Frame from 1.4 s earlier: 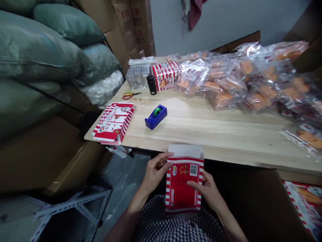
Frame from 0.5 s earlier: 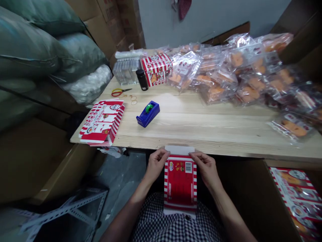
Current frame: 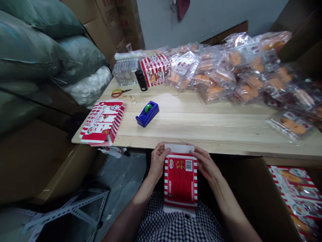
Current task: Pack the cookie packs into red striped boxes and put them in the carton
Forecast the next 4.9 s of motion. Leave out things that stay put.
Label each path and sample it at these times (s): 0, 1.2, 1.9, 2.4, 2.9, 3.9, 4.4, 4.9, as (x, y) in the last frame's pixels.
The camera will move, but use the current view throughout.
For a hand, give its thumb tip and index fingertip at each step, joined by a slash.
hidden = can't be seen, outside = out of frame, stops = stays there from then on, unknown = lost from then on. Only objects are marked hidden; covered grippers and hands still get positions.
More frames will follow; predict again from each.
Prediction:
red striped box: (181, 180) (182, 186) (185, 183) (185, 185) (186, 184) (182, 183) (185, 184) (184, 162)
left hand: (170, 150)/(169, 147) (173, 160)/(177, 159) (178, 157)/(182, 155) (177, 163)/(183, 159) (177, 166)/(185, 157) (140, 114)/(140, 117) (138, 118)/(140, 119) (147, 132)/(149, 132)
right hand: (191, 152)/(188, 146) (197, 164)/(192, 163) (193, 158)/(185, 154) (196, 163)/(186, 158) (196, 162)/(186, 157) (191, 165)/(185, 162) (196, 167)/(191, 164) (201, 161)/(196, 154)

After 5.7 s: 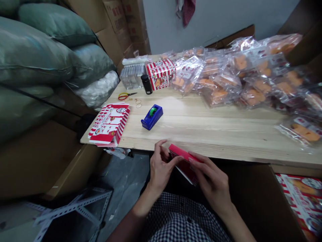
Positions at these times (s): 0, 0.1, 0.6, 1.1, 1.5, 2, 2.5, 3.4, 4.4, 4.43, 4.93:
red striped box: (184, 165) (185, 167) (191, 158) (179, 133) (177, 132) (179, 131) (182, 116) (186, 139) (189, 142) stops
clear cookie pack: hidden hidden hidden (243, 72) (240, 69) (274, 90) (171, 137) (144, 154) (149, 147) (149, 147) (152, 143)
left hand: (181, 157)/(168, 141) (181, 158)/(174, 144) (178, 152)/(178, 139) (168, 129)/(168, 123) (162, 134)/(163, 127) (170, 133)/(171, 125) (160, 138)/(159, 132) (139, 156)/(140, 152) (148, 147)/(152, 145) (148, 147)/(152, 145) (156, 142)/(158, 138)
right hand: (196, 170)/(189, 162) (197, 167)/(189, 161) (221, 145)/(219, 141) (226, 103)/(229, 98) (232, 80)/(231, 82) (311, 93)/(307, 99) (202, 130)/(197, 122) (177, 156)/(167, 129) stops

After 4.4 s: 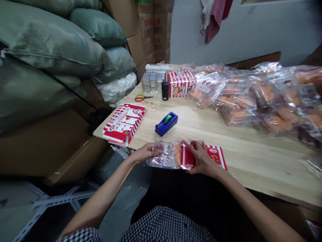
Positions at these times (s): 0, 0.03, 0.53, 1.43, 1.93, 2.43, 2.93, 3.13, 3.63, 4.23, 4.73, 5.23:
red striped box: (203, 157) (203, 157) (201, 158) (194, 164) (194, 206) (194, 201) (194, 199) (194, 204) (190, 206) (187, 203) (190, 205) (187, 205)
clear cookie pack: (165, 155) (165, 155) (168, 152) (179, 158) (204, 177) (201, 189) (199, 185) (199, 192) (195, 195) (192, 188) (195, 189) hidden
left hand: (161, 154)/(164, 153) (161, 154)/(164, 153) (170, 150)/(171, 146) (177, 156)/(182, 158) (197, 177)/(202, 174) (197, 191)/(206, 196) (183, 175)/(191, 178) (185, 181)/(190, 189) (186, 187)/(186, 189) (178, 181)/(178, 179) (179, 186)/(188, 183) (178, 185)/(185, 181)
right hand: (188, 170)/(183, 141) (188, 170)/(184, 141) (186, 169)/(183, 140) (173, 173)/(191, 144) (206, 184)/(214, 167) (204, 185)/(197, 183) (216, 182)/(213, 184) (214, 189)/(208, 189) (202, 193)/(203, 194) (211, 189)/(202, 185) (207, 192)/(203, 189) (203, 195)/(196, 187)

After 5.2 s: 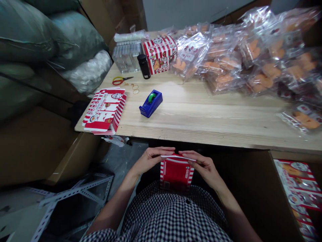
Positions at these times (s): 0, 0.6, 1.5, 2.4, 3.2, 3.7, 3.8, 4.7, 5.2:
left hand: (167, 158)/(173, 153) (171, 153)/(176, 149) (171, 156)/(179, 150) (173, 150)/(180, 149) (168, 163)/(177, 152) (170, 157)/(177, 152) (173, 157)/(180, 153) (143, 104)/(144, 107) (141, 116)/(142, 119)
right hand: (190, 161)/(184, 156) (189, 154)/(184, 149) (188, 155)/(186, 158) (181, 150)/(176, 147) (186, 164)/(178, 153) (187, 159)/(183, 156) (185, 159)/(180, 155) (185, 162)/(179, 157) (186, 159)/(181, 154)

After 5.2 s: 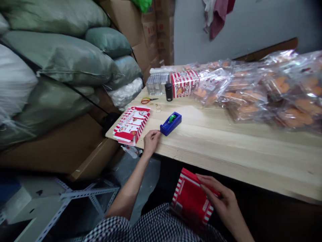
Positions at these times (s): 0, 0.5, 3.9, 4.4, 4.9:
red striped box: (132, 124) (132, 124) (172, 117) (195, 171) (194, 188)
left hand: (161, 132)/(161, 134) (193, 178)/(178, 157) (161, 139)/(159, 129) (182, 161)/(178, 145) (192, 185)/(196, 185)
right hand: (202, 185)/(196, 179) (199, 191)/(198, 180) unknown

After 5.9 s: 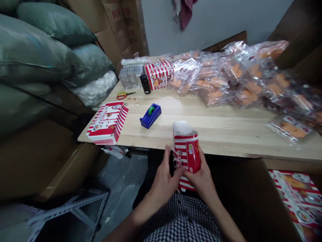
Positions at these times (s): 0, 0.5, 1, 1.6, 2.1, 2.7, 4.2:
red striped box: (186, 155) (183, 152) (184, 167) (180, 170) (180, 171) (180, 174) (183, 177)
left hand: (180, 163)/(169, 143) (182, 162)/(183, 155) (177, 164)/(182, 159) (169, 154)/(172, 149) (172, 156)/(173, 150) (167, 153)/(170, 152) (174, 150)/(173, 147)
right hand: (181, 165)/(198, 144) (172, 177)/(197, 150) (185, 164)/(185, 159) (189, 177)/(183, 161) (188, 167)/(185, 158) (188, 163)/(184, 155) (195, 153)/(194, 143)

